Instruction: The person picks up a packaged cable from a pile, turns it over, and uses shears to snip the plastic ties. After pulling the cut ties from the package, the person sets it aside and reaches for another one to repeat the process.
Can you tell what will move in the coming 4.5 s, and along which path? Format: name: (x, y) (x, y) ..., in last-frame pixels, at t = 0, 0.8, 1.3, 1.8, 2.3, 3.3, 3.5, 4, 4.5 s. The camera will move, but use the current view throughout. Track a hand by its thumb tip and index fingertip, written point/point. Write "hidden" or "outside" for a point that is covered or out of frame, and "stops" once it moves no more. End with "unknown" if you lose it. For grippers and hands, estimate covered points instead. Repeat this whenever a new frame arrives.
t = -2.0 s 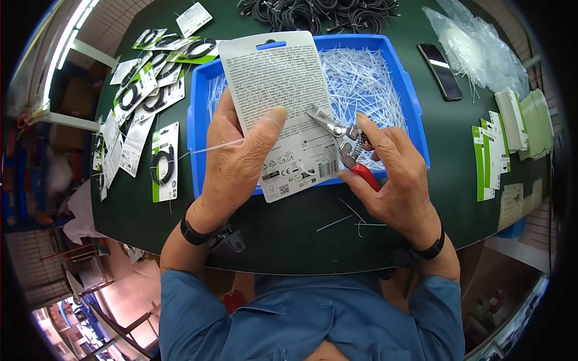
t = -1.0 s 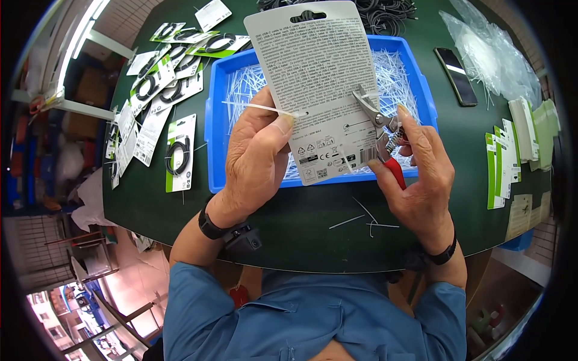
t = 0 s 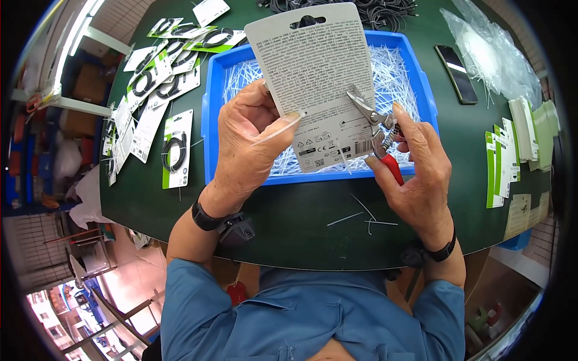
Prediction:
red-handled metal shears: (379, 130) (375, 131) (379, 133) (377, 134) (370, 141) (355, 157) (355, 157) (364, 148) (350, 165)
USB-C cable on green-white card: (316, 88) (315, 97) (311, 94) (309, 98) (292, 96) (313, 99) (314, 102) (310, 96) (203, 128)
left hand: (297, 112)/(300, 83) (312, 128)/(300, 77) (308, 136)/(290, 78) (306, 124)/(294, 77) (276, 94)/(273, 69) (321, 136)/(315, 95) (322, 140)/(319, 102) (309, 122)/(307, 89) (218, 86)/(243, 114)

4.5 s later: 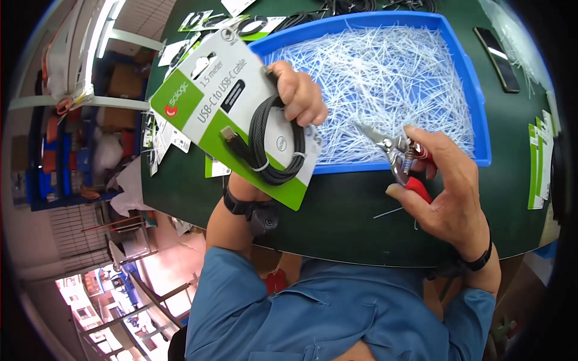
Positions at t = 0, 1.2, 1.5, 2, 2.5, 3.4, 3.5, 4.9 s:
red-handled metal shears: (398, 154) (367, 175) (367, 176) (367, 179) (373, 176) (378, 175) (378, 175) (406, 190)
USB-C cable on green-white card: (244, 116) (260, 122) (263, 129) (258, 135) (254, 133) (270, 131) (271, 131) (317, 145)
left hand: (256, 72)/(285, 100) (278, 65)/(296, 107) (274, 76)/(286, 106) (273, 88)/(280, 110) (259, 88)/(275, 109) (276, 98)/(313, 126) (278, 98)/(314, 126) (332, 112)/(337, 131)
right hand: (402, 187)/(409, 123) (393, 190)/(377, 149) (389, 194)/(376, 149) (386, 199)/(376, 150) (391, 196)/(380, 145) (405, 188)/(379, 148) (406, 188)/(380, 149) (367, 182)/(380, 168)

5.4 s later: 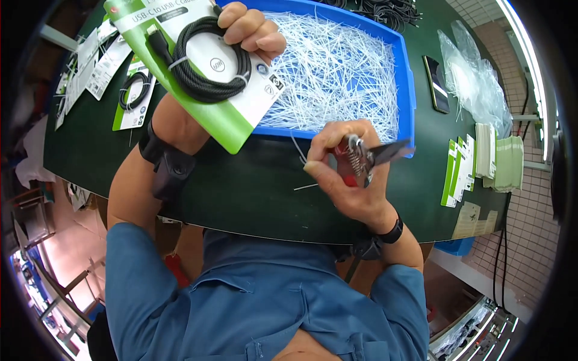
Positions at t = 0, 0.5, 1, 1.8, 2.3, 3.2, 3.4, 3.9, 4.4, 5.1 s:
red-handled metal shears: (358, 159) (382, 112) (354, 132) (388, 116) (406, 119) (391, 107) (391, 107) (391, 108) (355, 110) (349, 107)
USB-C cable on green-white card: (201, 59) (231, 71) (253, 121) (246, 86) (81, 170) hidden hidden hidden hidden hidden
USB-C cable on green-white card: (135, 93) (135, 93) (135, 93) (135, 93) (135, 93) (135, 93) (140, 76) (132, 67) (302, 47) (300, 59)
left hand: (232, 2)/(223, 31) (271, 15)/(260, 56) (270, 31)/(289, 111) (235, 32)/(275, 88) (67, 187)/(72, 175) (153, 100)/(134, 83) (160, 84)/(140, 66) (142, 65)/(141, 50) (284, 26)/(298, 20) (289, 48)/(300, 36)
right hand: (308, 172)/(327, 145) (363, 113)/(375, 97) (308, 149)/(324, 121) (351, 122)/(360, 105) (400, 122)/(395, 87) (382, 121)/(385, 88) (382, 123)/(388, 90) (382, 130)/(388, 93) (352, 141)/(381, 93) (347, 138)/(377, 89)

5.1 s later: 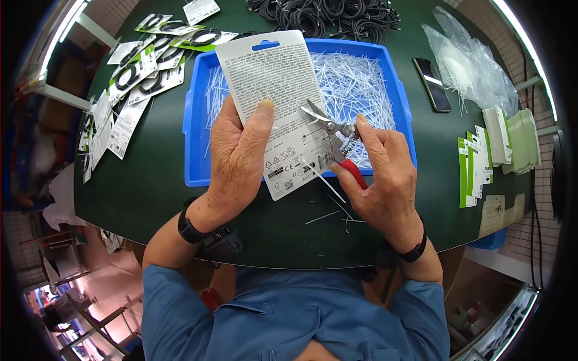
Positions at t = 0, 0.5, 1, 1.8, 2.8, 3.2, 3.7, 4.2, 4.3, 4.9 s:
red-handled metal shears: (339, 139) (332, 145) (326, 164) (320, 166) (335, 153) (358, 142) (296, 184) (297, 183) (299, 183) (320, 174)
USB-C cable on green-white card: (275, 113) (270, 119) (253, 105) (265, 111) (284, 104) (253, 88) (196, 126) (203, 132) (205, 131) (241, 155)
white plastic tie: hidden hidden hidden hidden hidden hidden (239, 157) (246, 163) (248, 163) (274, 171)
left hand: (265, 104)/(276, 86) (259, 114)/(269, 90) (233, 87)/(247, 77) (244, 92)/(263, 81) (285, 94)/(289, 74) (223, 66)/(250, 76) (234, 64)/(234, 117) (236, 70)/(240, 127) (235, 72)/(242, 127) (250, 100)/(263, 132)
right hand: (344, 167)/(360, 117) (333, 174)/(347, 124) (334, 188)/(334, 139) (326, 190)/(330, 139) (336, 180)/(346, 131) (345, 171)/(367, 120) (309, 213)/(312, 160) (314, 209)/(308, 160) (317, 207)/(309, 159) (304, 194)/(318, 156)

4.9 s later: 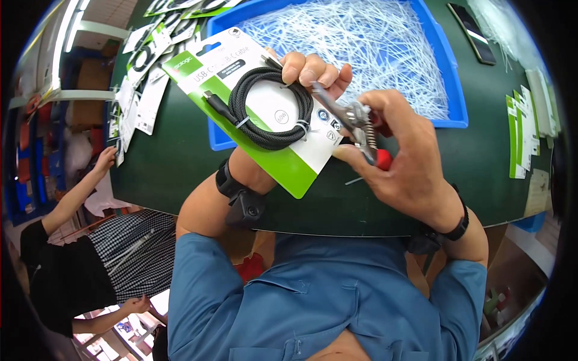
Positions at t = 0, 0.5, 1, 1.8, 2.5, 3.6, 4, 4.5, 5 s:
red-handled metal shears: (358, 125) (346, 132) (375, 125) (408, 129) (428, 75) (408, 89) (406, 87) (417, 92) (394, 85)
USB-C cable on green-white card: (259, 106) (270, 119) (271, 117) (248, 106) (163, 205) hidden hidden hidden hidden
USB-C cable on green-white card: (152, 104) (152, 104) (152, 104) (152, 104) (152, 104) (164, 97) (167, 105) (169, 95) (301, 40)
white plastic tie: (304, 124) (323, 139) (332, 136) (347, 131) hidden hidden hidden hidden hidden
left hand: (267, 48)/(285, 80) (288, 71)/(302, 99) (293, 63)/(302, 99) (265, 52)/(278, 87) (148, 220)/(159, 208) (158, 91)/(153, 100) (156, 94)/(158, 97) (148, 81)/(164, 69) (276, 24)/(288, 8)
right hand: (342, 149)/(353, 103) (328, 152)/(345, 119) (339, 145)/(349, 116) (367, 129)/(377, 110) (413, 86)/(427, 62) (402, 104)/(411, 72) (401, 103)/(409, 67) (402, 117)/(416, 59) (399, 118)/(413, 59)

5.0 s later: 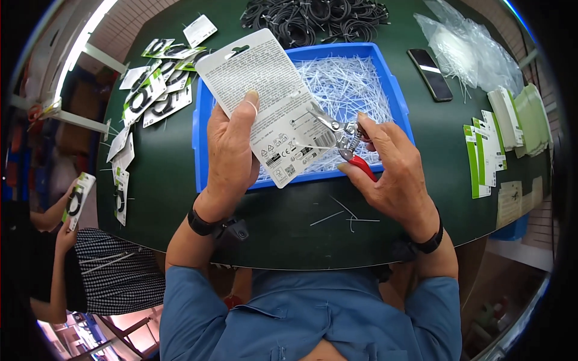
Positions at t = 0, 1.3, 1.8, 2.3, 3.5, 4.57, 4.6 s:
red-handled metal shears: (345, 138) (342, 143) (329, 158) (326, 158) (317, 166) (303, 188) (301, 190)
USB-C cable on green-white card: (269, 106) (286, 125) (257, 109) (258, 110) (279, 120) (193, 136) (195, 136)
left hand: (250, 95)/(261, 78) (273, 111)/(281, 96) (232, 95)/(246, 82) (236, 95)/(249, 82) (261, 115)/(278, 96) (208, 75)/(222, 110) (210, 76)/(221, 113)
right hand: (352, 165)/(360, 114) (346, 168)/(347, 124) (337, 183)/(335, 135) (337, 182)/(333, 134) (328, 189)/(322, 139) (322, 203)/(316, 154) (319, 208)/(311, 161)

